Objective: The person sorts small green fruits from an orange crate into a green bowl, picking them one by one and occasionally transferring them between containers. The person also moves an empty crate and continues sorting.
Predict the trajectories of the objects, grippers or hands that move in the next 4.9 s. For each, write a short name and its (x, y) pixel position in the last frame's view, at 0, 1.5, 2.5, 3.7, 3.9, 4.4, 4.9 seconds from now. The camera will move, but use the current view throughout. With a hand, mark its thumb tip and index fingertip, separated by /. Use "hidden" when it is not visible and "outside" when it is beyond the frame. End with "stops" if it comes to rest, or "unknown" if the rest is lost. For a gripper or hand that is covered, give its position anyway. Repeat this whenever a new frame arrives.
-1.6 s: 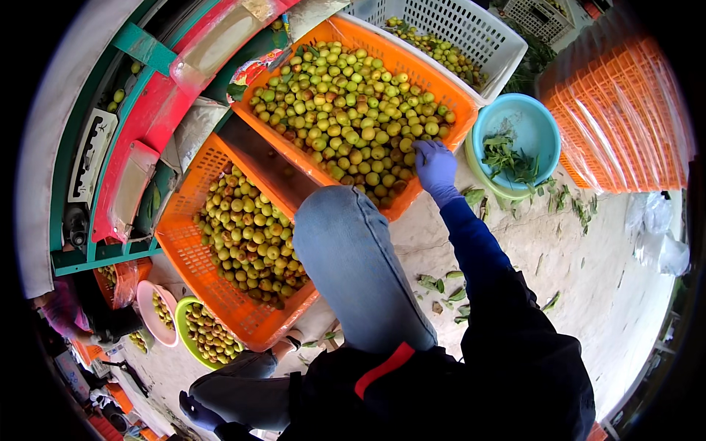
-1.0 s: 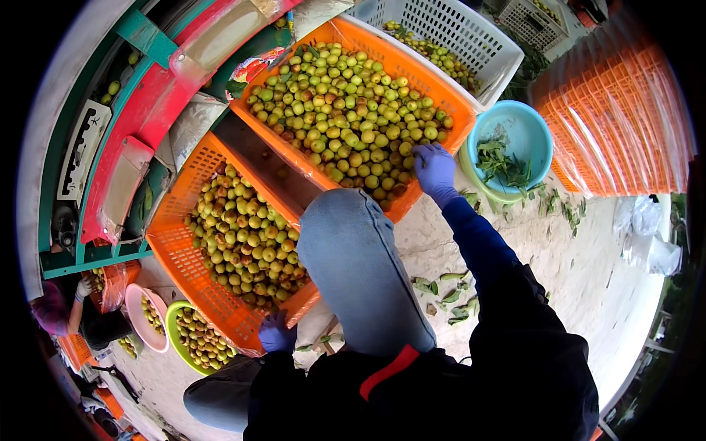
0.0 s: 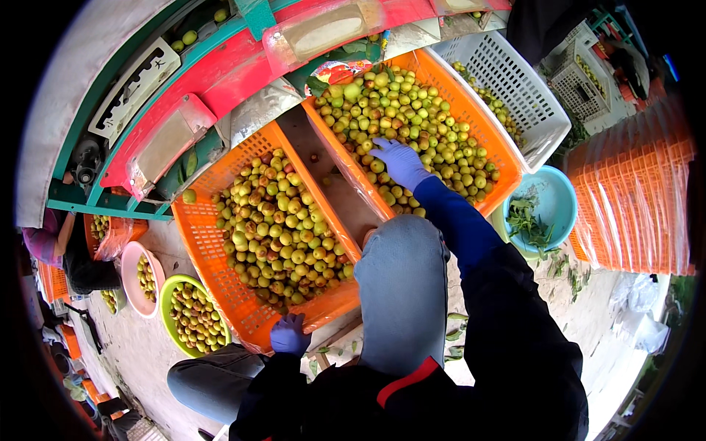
small yellow-green fruit: hidden (408, 162) (417, 179) hidden hidden (307, 332) (280, 381)
left hand: (306, 327)/(301, 316) (310, 327)/(305, 317) (309, 328)/(303, 320) (310, 327)/(304, 318) (312, 327)/(306, 319) (275, 327)/(316, 309) (270, 375)/(284, 369)
right hand: (389, 161)/(373, 151) (402, 166)/(406, 156) (411, 182)/(406, 174) (420, 176)/(415, 169) (429, 176)/(424, 168) (326, 338)/(300, 322) (351, 187)/(341, 185)

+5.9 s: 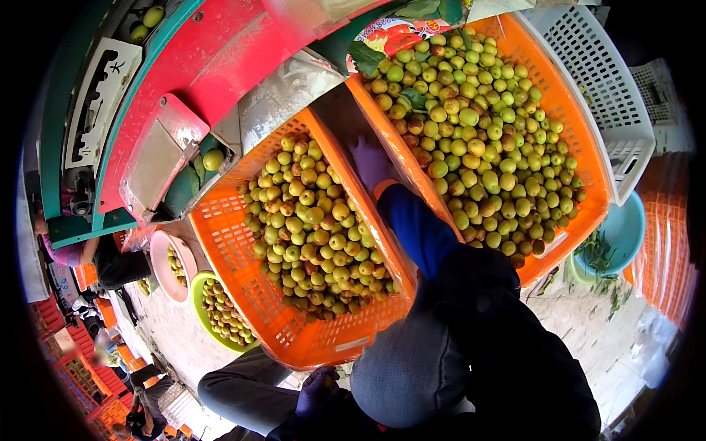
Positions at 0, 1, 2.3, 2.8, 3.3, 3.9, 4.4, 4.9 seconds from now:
small yellow-green fruit: (329, 381) (328, 374) (314, 391) hidden hidden hidden hidden hidden
small green fruit: hidden hidden (515, 266) outside (248, 430) hidden hidden hidden
left hand: (328, 376)/(334, 370) (327, 372)/(332, 365) (304, 389)/(314, 379) (287, 394)/(303, 380) (239, 428)/(234, 419) (237, 406)/(227, 404) (284, 379)/(271, 369) (291, 384)/(281, 366)
right hand: (362, 148)/(363, 140) (366, 179)/(368, 178) (552, 251)/(532, 155) outside (294, 440)/(284, 430) (300, 433)/(292, 424) (312, 414)/(303, 402) (338, 393)/(334, 380)

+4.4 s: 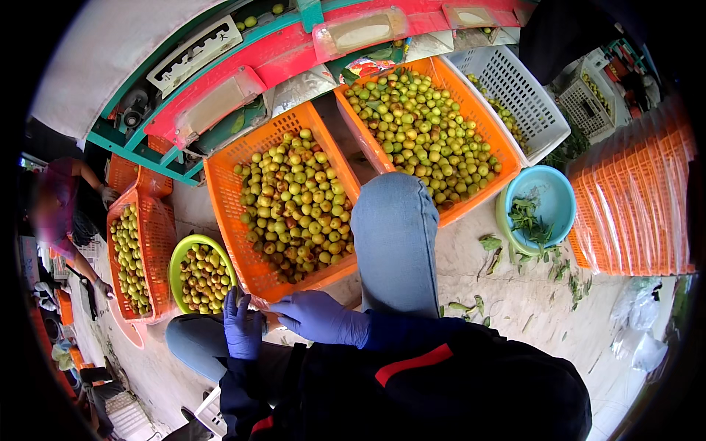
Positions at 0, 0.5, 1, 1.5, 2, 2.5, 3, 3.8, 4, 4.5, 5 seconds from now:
handful of green and reddish fruits: hidden hidden hidden hidden (291, 189) (267, 227) (281, 230) (302, 234) (314, 237) (301, 250) hidden
left hand: (255, 316)/(246, 299) (264, 305)/(259, 285) (258, 266)/(246, 267) (257, 264)/(249, 264) stops
right hand: (284, 320)/(276, 309) (307, 320)/(304, 309) (323, 218)/(321, 212) (315, 197)/(315, 192) (290, 194)/(290, 184) (258, 217)/(252, 217) (275, 253)/(269, 244) (291, 231)/(292, 232) (308, 244)/(311, 239) (279, 246)/(286, 240) (234, 220)/(237, 220)

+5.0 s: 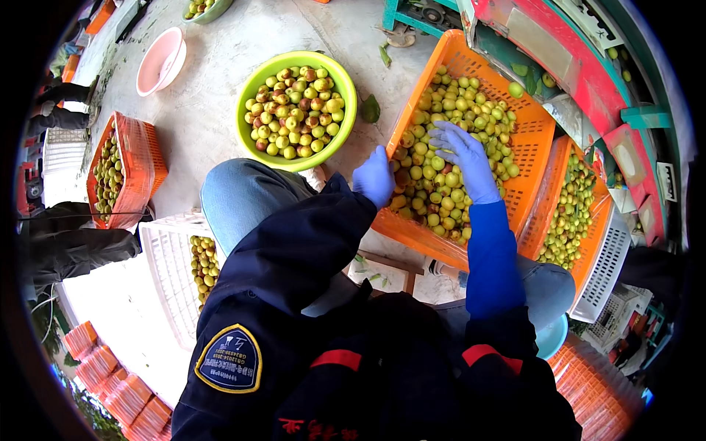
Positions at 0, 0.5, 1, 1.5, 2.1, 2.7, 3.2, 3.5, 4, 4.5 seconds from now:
handful of green and reddish fruits: hidden hidden hidden (452, 207) (446, 184) (437, 151) hidden hidden hidden hidden
left hand: (393, 165)/(384, 159) (388, 163)/(380, 154) (391, 162)/(381, 154) (388, 163)/(379, 153) (384, 164)/(376, 154) (384, 164)/(375, 154) (388, 164)/(379, 154) (386, 164)/(377, 154) (387, 163)/(382, 141) (407, 146)/(411, 140)
right hand: (452, 132)/(439, 125) (459, 207)/(454, 202) (443, 217)/(445, 199) (448, 204)/(449, 203) (489, 175)/(496, 164) (436, 139)/(434, 127) (479, 152)/(485, 160) (477, 151)/(481, 161) (517, 154)/(513, 166) (538, 362)/(533, 368)

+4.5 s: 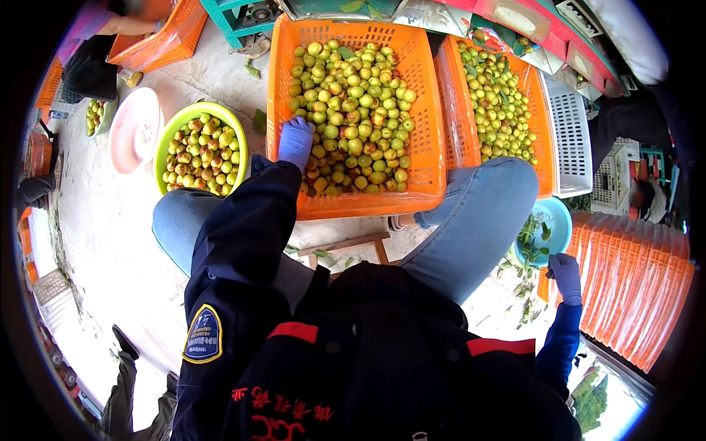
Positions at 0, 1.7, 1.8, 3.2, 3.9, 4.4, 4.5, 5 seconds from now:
left hand: (299, 135)/(300, 128) (360, 139)/(354, 130) (370, 132)/(365, 120) (331, 84)/(318, 70) (369, 192)/(372, 170) (345, 113)/(344, 110) (357, 113)/(363, 105) (358, 112)/(362, 106)
right hand: (546, 257)/(546, 265) (442, 36)/(434, 36) (435, 35)/(430, 35) (428, 32)/(427, 29) (428, 34)/(427, 31) (430, 33)/(428, 31) (428, 32)/(426, 31) (422, 35)/(424, 37)

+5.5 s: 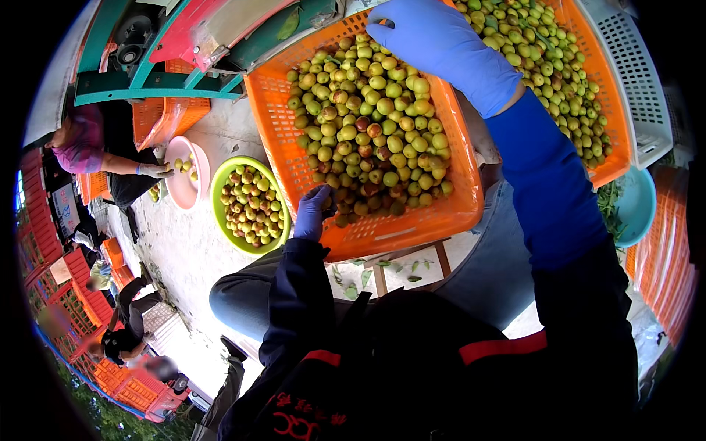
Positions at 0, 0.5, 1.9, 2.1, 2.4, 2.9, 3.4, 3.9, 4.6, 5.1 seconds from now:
handful of small green fruits: hidden hidden hidden hidden hidden hidden hidden (358, 151) (382, 162) hidden
left hand: (325, 186)/(333, 189) (347, 143)/(343, 130) (311, 94)/(313, 101) (237, 165)/(252, 169) (209, 204)/(203, 201) (303, 184)/(302, 176) (386, 189)/(378, 175) (359, 149)/(357, 143) (380, 148)/(388, 138) (401, 142)/(398, 124)
right hand: (373, 27)/(387, 28) (377, 33)/(386, 26) (381, 40)/(386, 28) (389, 35)/(394, 29) (389, 41)/(393, 30) (388, 41)/(391, 28) (390, 37)/(407, 49) (396, 40)/(413, 57) (399, 35)/(409, 45) (399, 44)/(409, 58)

